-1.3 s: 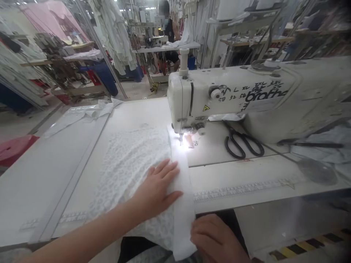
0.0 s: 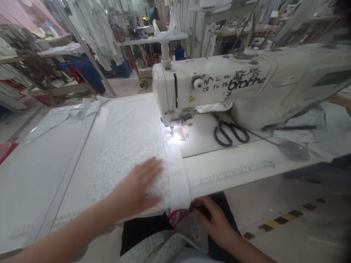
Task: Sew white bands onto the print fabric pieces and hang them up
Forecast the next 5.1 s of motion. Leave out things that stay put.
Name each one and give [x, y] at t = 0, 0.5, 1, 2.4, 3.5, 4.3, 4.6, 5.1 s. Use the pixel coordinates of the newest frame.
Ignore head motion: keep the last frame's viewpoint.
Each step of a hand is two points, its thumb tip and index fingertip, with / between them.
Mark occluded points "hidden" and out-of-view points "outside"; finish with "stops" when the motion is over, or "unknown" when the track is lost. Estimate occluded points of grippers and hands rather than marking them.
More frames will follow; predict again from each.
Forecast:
print fabric piece: [129, 153] [137, 163] [136, 166] [138, 167] [134, 162] [133, 153] [135, 151] [133, 136]
white fabric band: [177, 172] [181, 173] [182, 175] [183, 174] [179, 183] [171, 153] [168, 147] [162, 124]
left hand: [158, 192]/[163, 168] [184, 224]/[194, 216] [190, 232]/[196, 230] [198, 236]/[202, 238] [170, 183]/[171, 166] [170, 160]/[173, 150] [168, 147]/[170, 138] [166, 138]/[168, 132]
right hand: [195, 212]/[189, 206] [198, 231]/[199, 234] [198, 233]/[205, 248] [209, 231]/[201, 224] [194, 232]/[188, 238] [182, 171]/[179, 179] [178, 155]/[177, 163] [174, 142]/[173, 147]

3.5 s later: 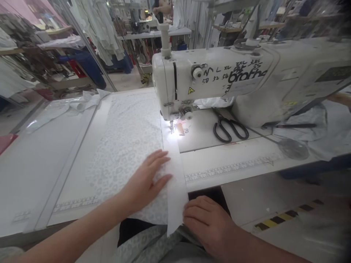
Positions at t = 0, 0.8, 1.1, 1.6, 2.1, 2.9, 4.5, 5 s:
print fabric piece: [132, 153] [131, 145] [133, 143] [131, 129] [130, 125] [133, 124] [102, 124] [69, 144]
white fabric band: [175, 175] [169, 146] [166, 141] [162, 118] [160, 115] [160, 114] [103, 145] [47, 172]
left hand: [167, 175]/[168, 159] [168, 153]/[171, 144] [166, 141]/[169, 132] [165, 132]/[167, 126] [165, 142]/[175, 140] [165, 136]/[173, 135] [40, 155]/[43, 162] [137, 148]/[140, 135]
right hand: [189, 221]/[182, 227] [179, 164]/[176, 171] [176, 149]/[175, 156] [173, 136]/[172, 141] [175, 139]/[170, 143] [176, 138]/[172, 137] [133, 145]/[134, 128] [132, 186]/[128, 168]

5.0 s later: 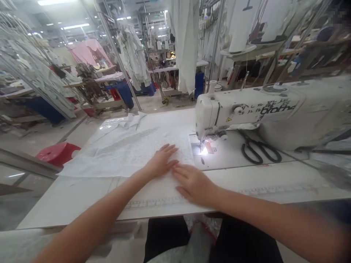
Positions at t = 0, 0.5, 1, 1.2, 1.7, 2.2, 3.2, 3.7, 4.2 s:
black scissors: [258, 148] [258, 148] [258, 148] [258, 148] [258, 148] [258, 148] [258, 148] [251, 139] [251, 147]
print fabric piece: [132, 152] [142, 147] [150, 142] [151, 142] [154, 141] [154, 141] [144, 140] hidden hidden
white fabric band: [118, 172] [139, 164] [148, 158] [148, 158] [151, 157] [151, 156] [141, 154] hidden hidden
left hand: [175, 160]/[176, 149] [196, 148]/[195, 146] [199, 154]/[203, 152] [197, 153]/[202, 150] [197, 153]/[202, 149] [197, 153]/[203, 151] [196, 144]/[202, 147] unknown
right hand: [174, 192]/[170, 176] [211, 165]/[204, 156] [212, 164]/[205, 154] [211, 163]/[204, 153] [210, 164]/[204, 152] [211, 165]/[204, 153] [220, 158]/[214, 149] [249, 147]/[253, 141] [261, 157]/[262, 152]

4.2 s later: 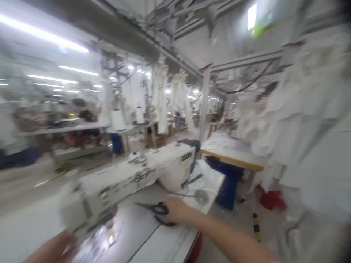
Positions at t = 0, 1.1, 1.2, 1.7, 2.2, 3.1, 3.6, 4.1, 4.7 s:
black scissors: [158, 210] outside outside outside outside outside [174, 221] [174, 216] [174, 216]
left hand: [96, 226]/[97, 223] outside outside outside outside outside outside outside unknown

